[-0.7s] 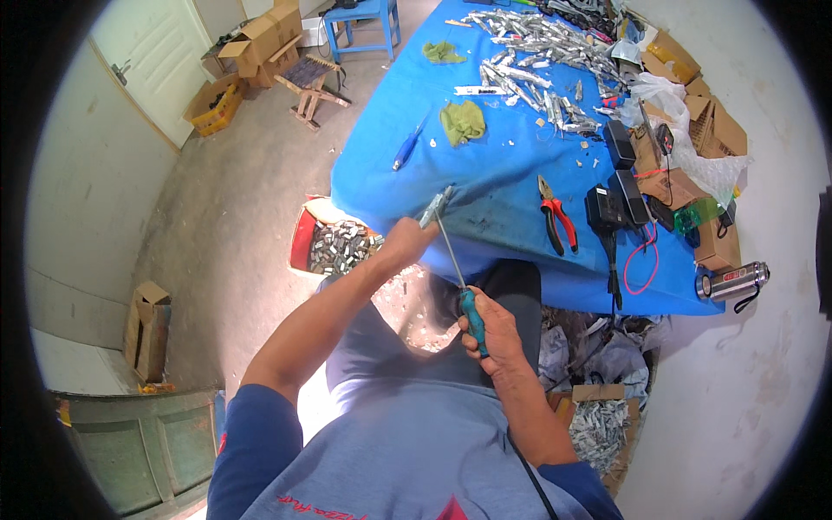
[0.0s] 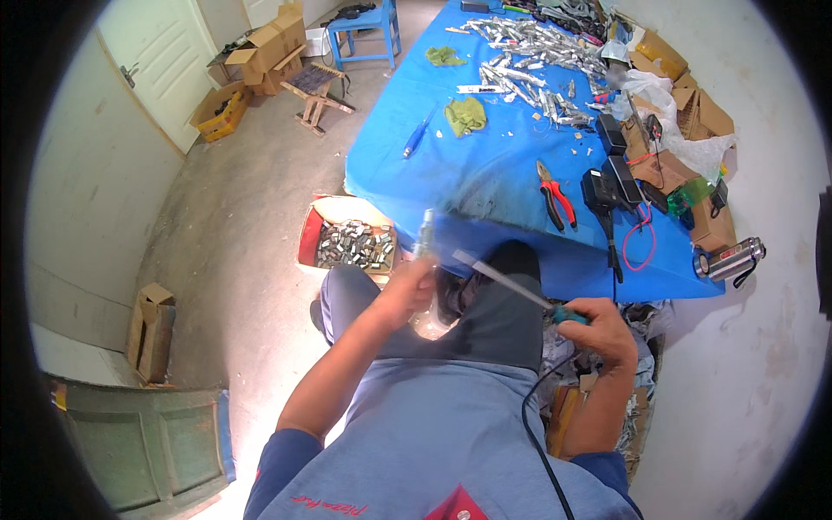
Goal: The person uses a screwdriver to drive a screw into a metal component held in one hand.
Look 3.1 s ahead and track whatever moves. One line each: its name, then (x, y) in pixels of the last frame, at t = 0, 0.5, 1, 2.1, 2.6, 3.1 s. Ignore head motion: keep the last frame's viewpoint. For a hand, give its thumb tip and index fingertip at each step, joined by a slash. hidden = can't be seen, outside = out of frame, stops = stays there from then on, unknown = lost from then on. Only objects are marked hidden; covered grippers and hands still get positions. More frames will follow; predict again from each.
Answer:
teal-handled screwdriver: (530, 296) (521, 254) (507, 271) (508, 291) (489, 306) (495, 319)
long grey metal component: (426, 242) (484, 289) (478, 316) (484, 341) (470, 351) (470, 359)
left hand: (433, 256)/(419, 281) (488, 312)/(480, 338) (501, 337)/(487, 358) (454, 311)/(472, 343) (467, 327)/(473, 335) (469, 337)/(474, 349)
right hand: (559, 320)/(559, 320) (498, 289)/(501, 285) (490, 311)/(491, 303) (493, 330)/(494, 324) (480, 341)/(486, 339) (479, 354)/(482, 350)

